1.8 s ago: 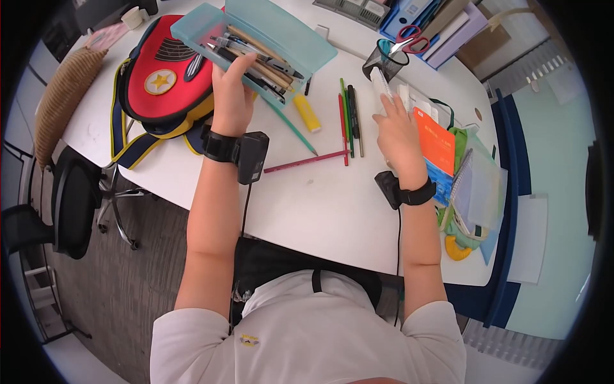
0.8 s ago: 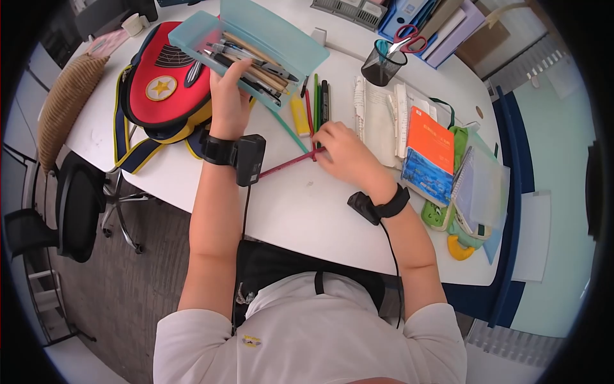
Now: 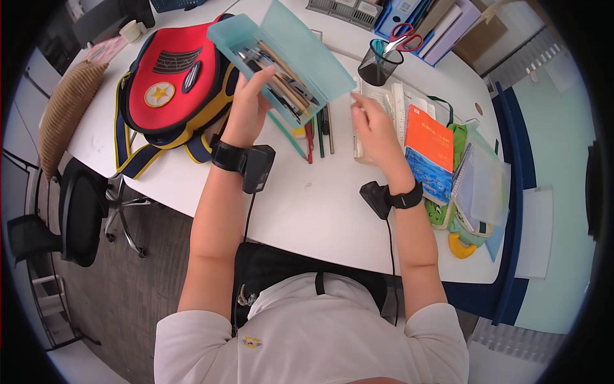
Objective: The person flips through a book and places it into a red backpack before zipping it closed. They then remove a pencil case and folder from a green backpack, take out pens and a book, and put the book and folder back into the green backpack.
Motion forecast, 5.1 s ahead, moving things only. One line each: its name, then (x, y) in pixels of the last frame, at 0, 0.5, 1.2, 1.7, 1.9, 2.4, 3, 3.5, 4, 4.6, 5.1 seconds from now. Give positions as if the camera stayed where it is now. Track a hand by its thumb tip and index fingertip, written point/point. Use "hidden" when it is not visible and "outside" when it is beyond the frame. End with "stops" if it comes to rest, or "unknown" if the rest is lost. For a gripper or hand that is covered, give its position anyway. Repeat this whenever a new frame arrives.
teal plastic pencil case: (278, 67) (294, 80) (319, 92) (386, 120) (460, 139) (475, 173) stops
blue mesh zipper pouch: (494, 242) (494, 242) (494, 242) (494, 242) (494, 242) (494, 242) (494, 242) (500, 226) (499, 239) (535, 251) (448, 185)
left hand: (268, 66)/(273, 57) (296, 75)/(307, 68) (335, 103)/(335, 89) (399, 163)/(394, 137) (396, 178)/(399, 154) (409, 192)/(422, 164) (384, 160)/(387, 133) (376, 153)/(375, 127) (378, 149)/(376, 127) (382, 145)/(383, 124) (414, 133)/(423, 131)
right hand: (356, 112)/(353, 94) (341, 150)/(314, 108) (357, 132)/(373, 92) (414, 180)/(409, 156) (474, 183)/(470, 166) (489, 201)/(496, 194) (503, 207)/(506, 205) (496, 227)/(503, 228) (478, 250)/(488, 252) (533, 275)/(532, 274) (472, 224)/(475, 218)

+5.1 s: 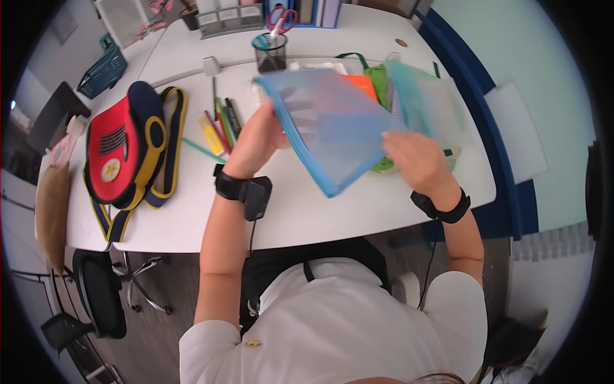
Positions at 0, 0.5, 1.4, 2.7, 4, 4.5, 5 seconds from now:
blue mesh zipper pouch: (331, 127) (188, 93) (155, 95) (214, 103) (179, 110) (206, 111) (217, 112)
bunch of colored pens and yellow highlighter: (220, 130) (220, 130) (226, 103) (237, 92) (181, 120) (185, 119) (190, 117)
left hand: (280, 101)/(298, 94) (157, 87)/(165, 95) (142, 113)/(138, 102) (208, 102)/(199, 83) (162, 116)/(152, 99) (198, 114)/(181, 89) (206, 110)/(191, 86)
right hand: (397, 150)/(393, 142) (287, 130)/(277, 113) (235, 123)/(240, 102) (235, 108)/(232, 84) (220, 109)/(222, 109) (233, 107)/(246, 116) (278, 100)/(280, 90)

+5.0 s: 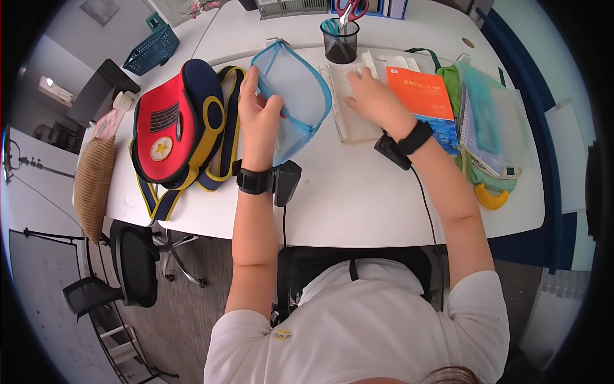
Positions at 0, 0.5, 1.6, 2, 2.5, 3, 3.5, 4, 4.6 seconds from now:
blue mesh zipper pouch: (292, 101) (290, 101) (300, 103) (288, 100) (284, 98) (283, 100) (291, 100) (303, 101) (323, 106)
bunch of colored pens and yellow highlighter: (258, 103) (264, 102) (286, 112) (274, 110) (270, 112) (271, 114) (276, 114) (286, 111) (309, 103)
white pen: (363, 69) (360, 74) (316, 63) hidden hidden hidden hidden hidden hidden
gray pen: hidden hidden hidden hidden hidden hidden hidden (454, 125) (332, 113)
orange and blue book: (423, 106) (423, 106) (423, 106) (423, 107) (427, 76) (442, 95) (415, 96) (411, 104) (411, 104)
tattered book with printed pages: (381, 65) (381, 65) (381, 65) (381, 65) (404, 74) (374, 76) stops
left hand: (277, 97)/(258, 69) (278, 99)/(260, 69) (281, 100)/(267, 67) (269, 99)/(252, 69) (262, 99)/(246, 70) (262, 97)/(247, 70) (271, 95)/(256, 67) (283, 100)/(269, 68) (303, 110)/(296, 68)
right hand: (352, 92)/(354, 81) (367, 99)/(365, 92) (321, 60)/(331, 72) (407, 138)/(384, 114) (445, 99)/(430, 82) (452, 92)/(444, 78) (387, 112)/(384, 89) (455, 112)/(462, 108) (331, 92)/(331, 88)

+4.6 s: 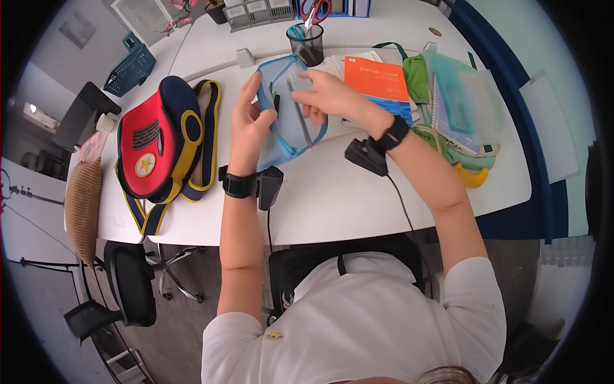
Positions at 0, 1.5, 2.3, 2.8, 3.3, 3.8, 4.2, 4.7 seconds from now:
blue mesh zipper pouch: (290, 108) (316, 96) (305, 94) (318, 81) (436, 38) (431, 74) stops
bunch of colored pens and yellow highlighter: (276, 106) (317, 122) (310, 124) (318, 118) (409, 48) (405, 77) stops
clear plastic folder: (476, 104) (476, 104) (476, 104) (476, 104) (476, 104) (480, 105) (483, 106) (539, 68)
left hand: (271, 112)/(262, 74) (366, 51)/(368, 32) (290, 45)/(280, 50) (220, 65)/(215, 75) (356, 120)/(340, 97) (370, 142)/(350, 104) (373, 150)/(361, 112) (341, 132)/(342, 114)
right hand: (296, 93)/(297, 90) (370, 54)/(364, 51) (369, 61)/(376, 64) (408, 45)/(408, 50) (493, 53)/(495, 51) (477, 90)/(478, 90) (501, 119)/(506, 120) (552, 87)/(551, 90)

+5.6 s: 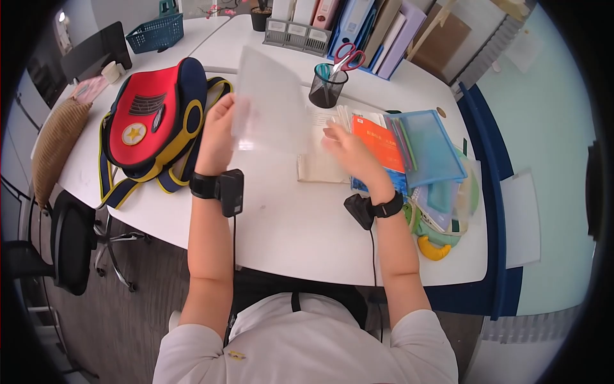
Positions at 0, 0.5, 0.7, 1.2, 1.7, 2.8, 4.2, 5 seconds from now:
worn white coverless book: (321, 149) (320, 138) (322, 127) (348, 111) (308, 144) (306, 149) stops
clear plastic folder: (272, 106) (256, 128) (270, 135) (293, 151) (261, 139) (284, 135) (297, 147) (297, 147)
left hand: (245, 100)/(252, 105) (238, 106)/(239, 118) (249, 122)/(245, 128) (271, 132)/(268, 137) (233, 104)/(249, 118) (290, 105)/(274, 93) (334, 87)/(312, 82) (321, 110)/(308, 82)
right hand: (323, 143)/(327, 124) (324, 173)/(310, 148) (324, 158)/(321, 136) (359, 136)/(362, 130) (304, 179)/(298, 158) (330, 113)/(333, 112) (340, 59)/(337, 63) (364, 60)/(364, 58)

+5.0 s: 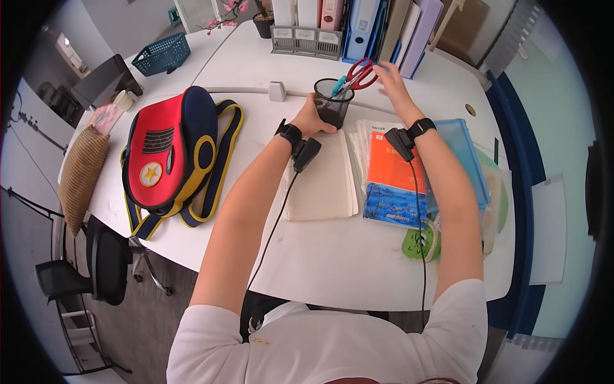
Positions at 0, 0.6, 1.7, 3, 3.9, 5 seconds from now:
worn white coverless book: (321, 177) (321, 177) (313, 202) (340, 207) (336, 214) (327, 211)
clear plastic folder: (312, 177) (312, 177) (304, 203) (280, 208) (267, 212) hidden
left hand: (337, 130)/(321, 96) (309, 121)/(295, 99) (292, 201)/(295, 184) (254, 208)/(248, 181) (318, 262)/(313, 222) (265, 212)/(264, 198)
right hand: (378, 68)/(378, 64) (373, 83)/(381, 78) (340, 231)/(352, 198) (364, 222)/(375, 191) (354, 218)/(373, 211) (283, 229)/(282, 210)

